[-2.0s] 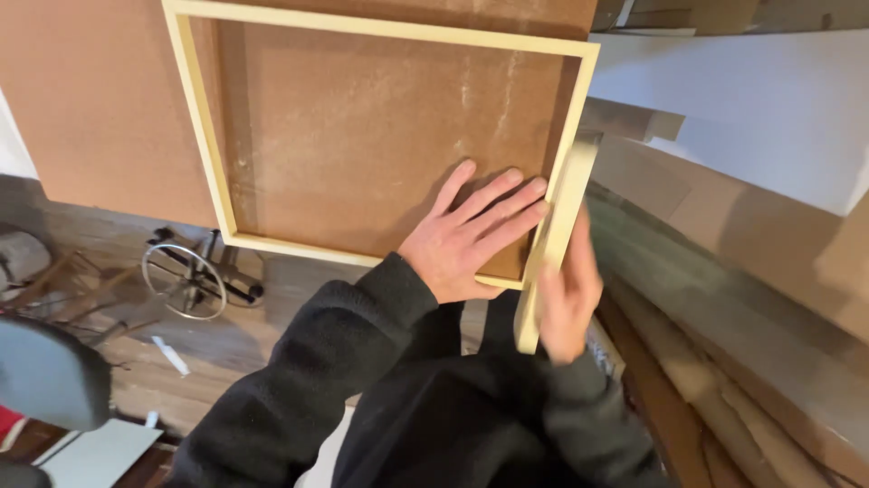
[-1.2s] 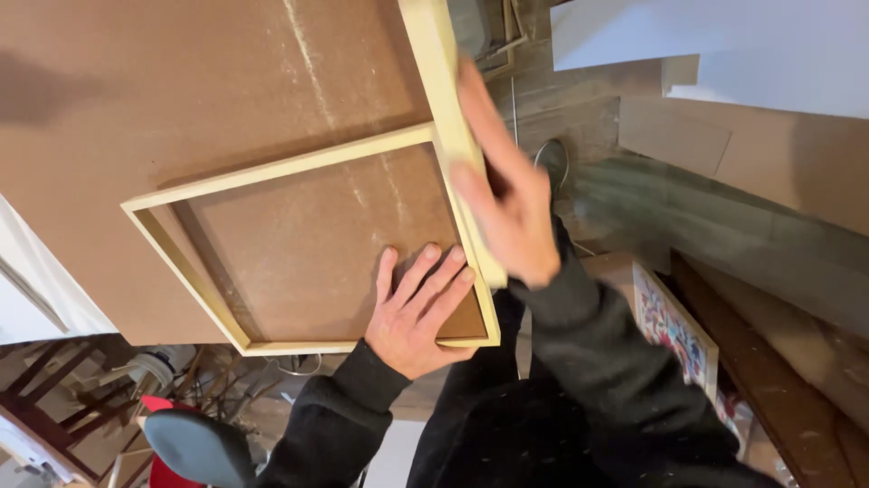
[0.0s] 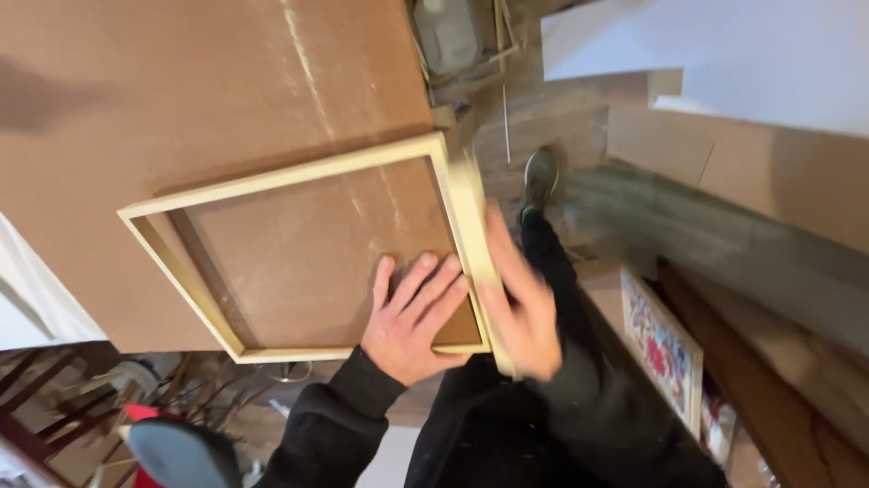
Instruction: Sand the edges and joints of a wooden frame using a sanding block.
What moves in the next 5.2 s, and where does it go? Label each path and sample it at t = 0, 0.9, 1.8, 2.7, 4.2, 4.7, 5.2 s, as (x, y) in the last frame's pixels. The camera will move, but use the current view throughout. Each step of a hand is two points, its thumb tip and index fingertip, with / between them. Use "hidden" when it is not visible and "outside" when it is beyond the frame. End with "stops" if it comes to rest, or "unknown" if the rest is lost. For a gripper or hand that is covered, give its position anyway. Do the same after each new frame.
light wooden rectangular frame: (320, 258) (321, 247) (326, 271) (319, 258) (326, 241) (322, 250) (314, 255)
long pale yellow sanding block: (482, 264) (466, 194) (489, 204) (485, 284) (475, 276) (461, 261) (539, 334)
right hand: (479, 270)/(485, 214) (460, 222)/(486, 147) (488, 198)/(518, 139) (481, 299)/(491, 246) (479, 313)/(483, 268) (469, 295)/(473, 248) (528, 369)/(537, 319)

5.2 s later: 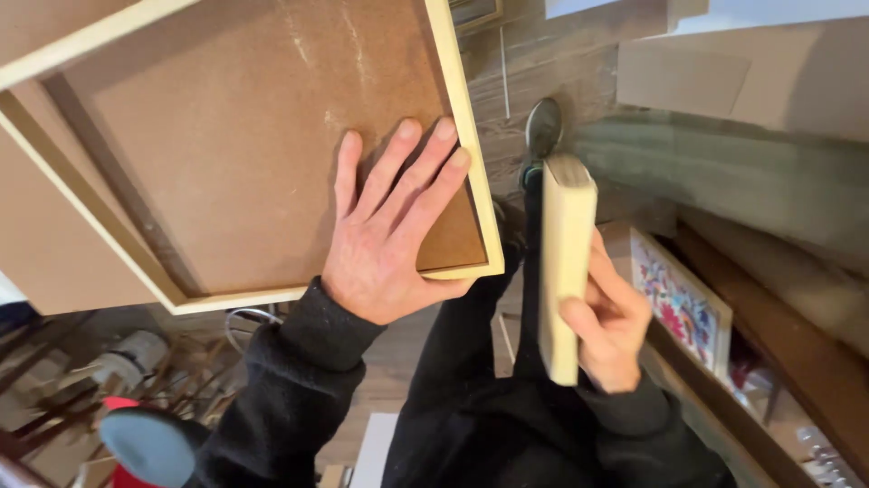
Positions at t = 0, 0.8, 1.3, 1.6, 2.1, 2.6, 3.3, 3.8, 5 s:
light wooden rectangular frame: (258, 142) (267, 185) (267, 188) (271, 192) (262, 179) (241, 171) (246, 169) (254, 156) (254, 149)
long pale yellow sanding block: (566, 268) (532, 226) (544, 201) (549, 175) (524, 217) (492, 208) (475, 96) (504, 136) (658, 246)
left hand: (476, 280)/(460, 157) (502, 283)/(474, 142) (509, 283)/(481, 144) (508, 284)/(481, 146) (509, 292)/(474, 150) (496, 285)/(464, 152) (497, 289)/(462, 149) (492, 283)/(474, 145) (489, 292)/(472, 153)
right hand: (554, 314)/(563, 252) (515, 241)/(549, 159) (531, 252)/(569, 174) (533, 245)/(572, 162) (513, 238)/(545, 150) (493, 218)/(507, 140) (474, 106)/outside (494, 157)/(494, 77) (655, 238)/(689, 197)

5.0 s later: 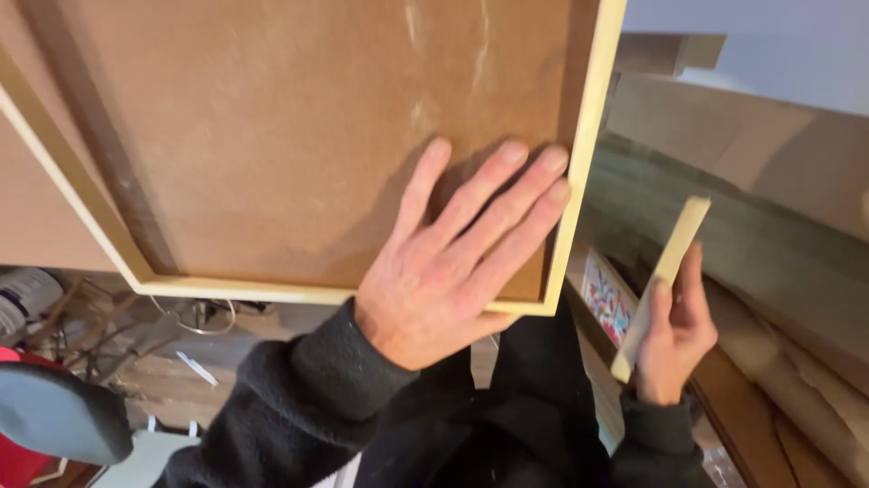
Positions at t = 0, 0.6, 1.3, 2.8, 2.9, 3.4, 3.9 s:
light wooden rectangular frame: (299, 115) (321, 121) (346, 115) (407, 48) (397, 57) (402, 85) (402, 97)
long pale yellow sanding block: (660, 287) (676, 297) (691, 294) (578, 403) (560, 409) (544, 405) (560, 381)
left hand: (523, 319)/(563, 183) (565, 221)/(553, 194) (552, 379)/(550, 298) (220, 58)/(192, 51) (217, 56)/(190, 47) (215, 76)/(187, 75) (516, 325)/(570, 217)
right hand: (661, 280)/(697, 247) (677, 294)/(708, 261) (686, 290)/(722, 259) (616, 429)/(607, 333) (588, 436)/(578, 350) (564, 431)/(552, 357) (581, 412)/(555, 343)

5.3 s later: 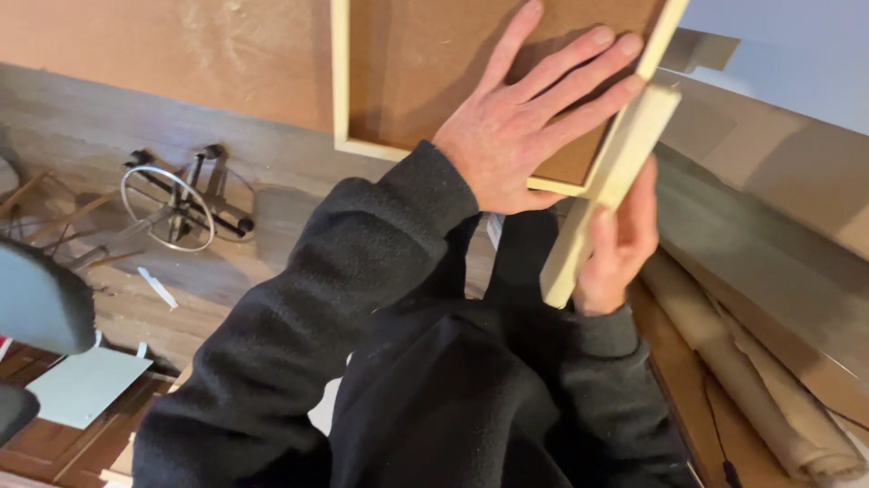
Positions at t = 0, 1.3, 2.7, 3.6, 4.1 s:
light wooden rectangular frame: (489, 47) (498, 8) outside outside outside
long pale yellow sanding block: (610, 194) hidden (655, 111) outside outside
left hand: (566, 204)/(641, 73) (559, 190)/(629, 80) (559, 207)/(633, 68) (561, 206)/(635, 74) (547, 202)/(637, 76)

